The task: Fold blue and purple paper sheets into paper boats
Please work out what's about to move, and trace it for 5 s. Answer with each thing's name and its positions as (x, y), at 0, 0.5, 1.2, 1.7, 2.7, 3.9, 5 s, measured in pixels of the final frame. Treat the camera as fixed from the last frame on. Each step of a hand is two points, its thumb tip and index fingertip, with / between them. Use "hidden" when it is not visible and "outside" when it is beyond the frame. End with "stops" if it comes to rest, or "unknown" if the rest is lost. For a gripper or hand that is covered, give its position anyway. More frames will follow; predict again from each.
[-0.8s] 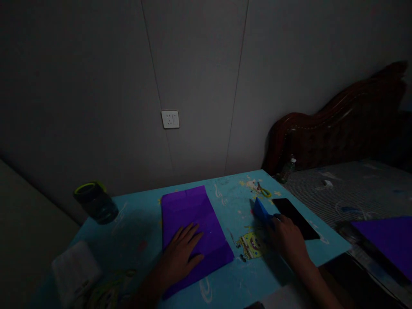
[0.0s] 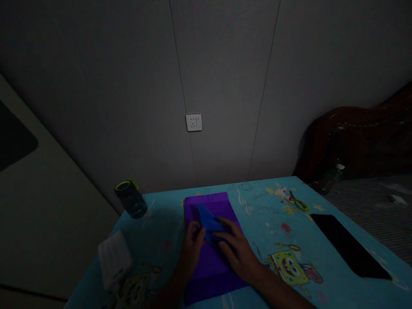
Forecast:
blue paper sheet: (210, 223) (213, 243) (215, 245) (220, 245) (217, 239) (220, 241) (218, 243)
left hand: (204, 227)/(202, 230) (204, 227)/(202, 222) (219, 248)/(213, 220) (219, 250)/(214, 222) (200, 230)/(203, 230) (209, 231)/(208, 228) (208, 232)/(204, 225)
right hand: (220, 242)/(213, 234) (223, 236)/(220, 229) (223, 242)/(220, 236) (222, 247)/(223, 238) (226, 229)/(222, 224) (226, 233)/(224, 220) (220, 234)/(216, 239)

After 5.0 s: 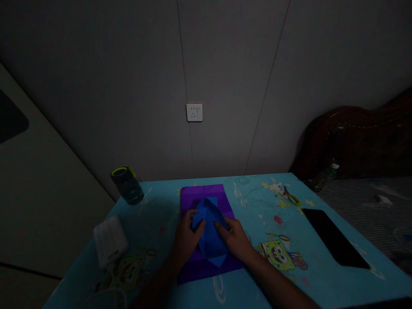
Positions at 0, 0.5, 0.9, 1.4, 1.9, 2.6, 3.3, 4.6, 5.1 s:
blue paper sheet: (212, 230) (212, 227) (219, 224) (219, 215) (206, 198) (234, 264) (229, 259) (217, 196) (207, 228)
left hand: (203, 220)/(199, 214) (199, 223)/(198, 214) (195, 218)/(199, 208) (187, 209)/(187, 206) (183, 212)/(180, 204) (193, 214)/(205, 218) (198, 217)/(205, 216) (199, 219)/(197, 223) (189, 262)/(193, 248)
right hand: (214, 222)/(211, 226) (219, 218)/(219, 228) (236, 207)/(232, 210) (254, 196)/(249, 203) (252, 197)/(252, 200) (239, 207)/(239, 211) (243, 203)/(241, 204) (235, 209)/(233, 212) (231, 239)/(232, 214)

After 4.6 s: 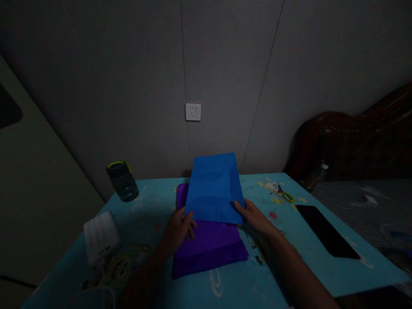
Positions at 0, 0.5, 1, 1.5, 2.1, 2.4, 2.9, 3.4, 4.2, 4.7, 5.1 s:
blue paper sheet: (215, 189) (204, 221) (204, 231) (207, 226) (206, 226) (208, 227) (207, 217) (207, 216) (208, 210) stops
stack of purple paper sheets: (207, 242) (207, 242) (207, 242) (210, 238) (212, 234) (214, 232) (208, 216) (208, 216) (208, 209) stops
left hand: (196, 211)/(195, 217) (186, 254)/(189, 243) (187, 217)/(185, 210) (186, 212)/(179, 201) (184, 199)/(181, 196) (191, 207)/(190, 202) (184, 202)/(182, 195) (190, 205)/(187, 202) (188, 204)/(187, 199) (189, 203)/(186, 195) (188, 203)/(187, 198)
right hand: (233, 201)/(230, 206) (228, 232)/(229, 208) (233, 224)/(235, 215) (222, 213)/(224, 211) (222, 214)/(222, 210) (222, 215)/(222, 210) (229, 195)/(225, 191) (230, 196)/(223, 192) (231, 195)/(225, 191) (230, 196)/(225, 191) (231, 198)/(226, 197)

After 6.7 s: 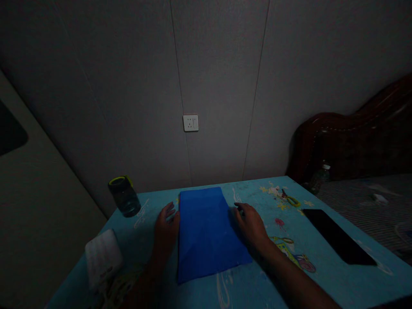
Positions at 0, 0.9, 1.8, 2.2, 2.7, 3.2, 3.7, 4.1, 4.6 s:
blue paper sheet: (207, 232) (207, 232) (194, 230) (191, 222) (199, 223) (207, 225) (211, 229) stops
stack of purple paper sheets: hidden hidden hidden (237, 227) (269, 220) stops
left hand: (179, 211)/(174, 204) (184, 219)/(183, 217) (168, 213)/(168, 214) (166, 208)/(167, 206) (175, 208)/(176, 207) (182, 209)/(182, 208) (186, 213)/(183, 208) (180, 207)/(189, 213) (191, 217)/(188, 208)
right hand: (235, 210)/(233, 205) (233, 217)/(231, 221) unknown

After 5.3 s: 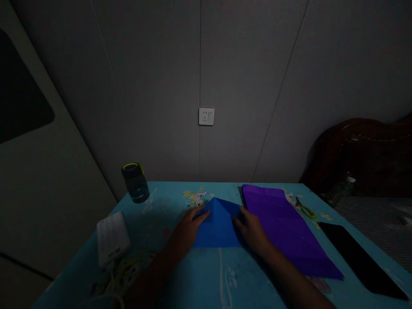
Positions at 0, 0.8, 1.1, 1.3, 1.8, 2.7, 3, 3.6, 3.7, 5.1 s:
blue paper sheet: (218, 225) (213, 230) (213, 229) (212, 230) (213, 233) (214, 230) (217, 227) (216, 223) (216, 222) (221, 207)
left hand: (196, 222)/(209, 212) (208, 236)/(216, 230) (212, 253)/(217, 231) (210, 256)/(217, 237) (206, 232)/(211, 220) (203, 230)/(205, 213) (206, 222)/(204, 222) (207, 219)/(204, 218) (207, 219)/(204, 216) (199, 210)/(199, 203)
right hand: (233, 218)/(229, 211) (219, 253)/(214, 226) (222, 255)/(216, 231) (223, 245)/(216, 235) (222, 228)/(217, 228) (230, 228)/(226, 216) (237, 210)/(239, 200) (237, 211)/(234, 213) (238, 210)/(236, 215) (244, 203)/(241, 205)

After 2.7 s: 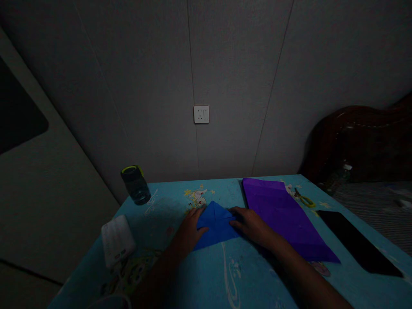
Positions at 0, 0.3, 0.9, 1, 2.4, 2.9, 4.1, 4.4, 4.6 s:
blue paper sheet: (216, 226) (219, 222) (217, 218) (217, 217) (221, 202) (224, 210) (218, 200) stops
left hand: (205, 226)/(207, 210) (208, 219)/(205, 218) (208, 216)/(205, 215) (207, 215)/(205, 212) (199, 207)/(200, 201) (193, 209)/(200, 203) (192, 206)/(194, 199) (192, 206)/(194, 210) (193, 205)/(193, 203)
right hand: (231, 222)/(227, 212) (237, 204)/(238, 195) (237, 205)/(234, 208) (238, 204)/(236, 209) (243, 198)/(240, 199) (242, 202)/(240, 201) (240, 204)/(237, 201) (241, 202)/(240, 208) (241, 201)/(237, 201)

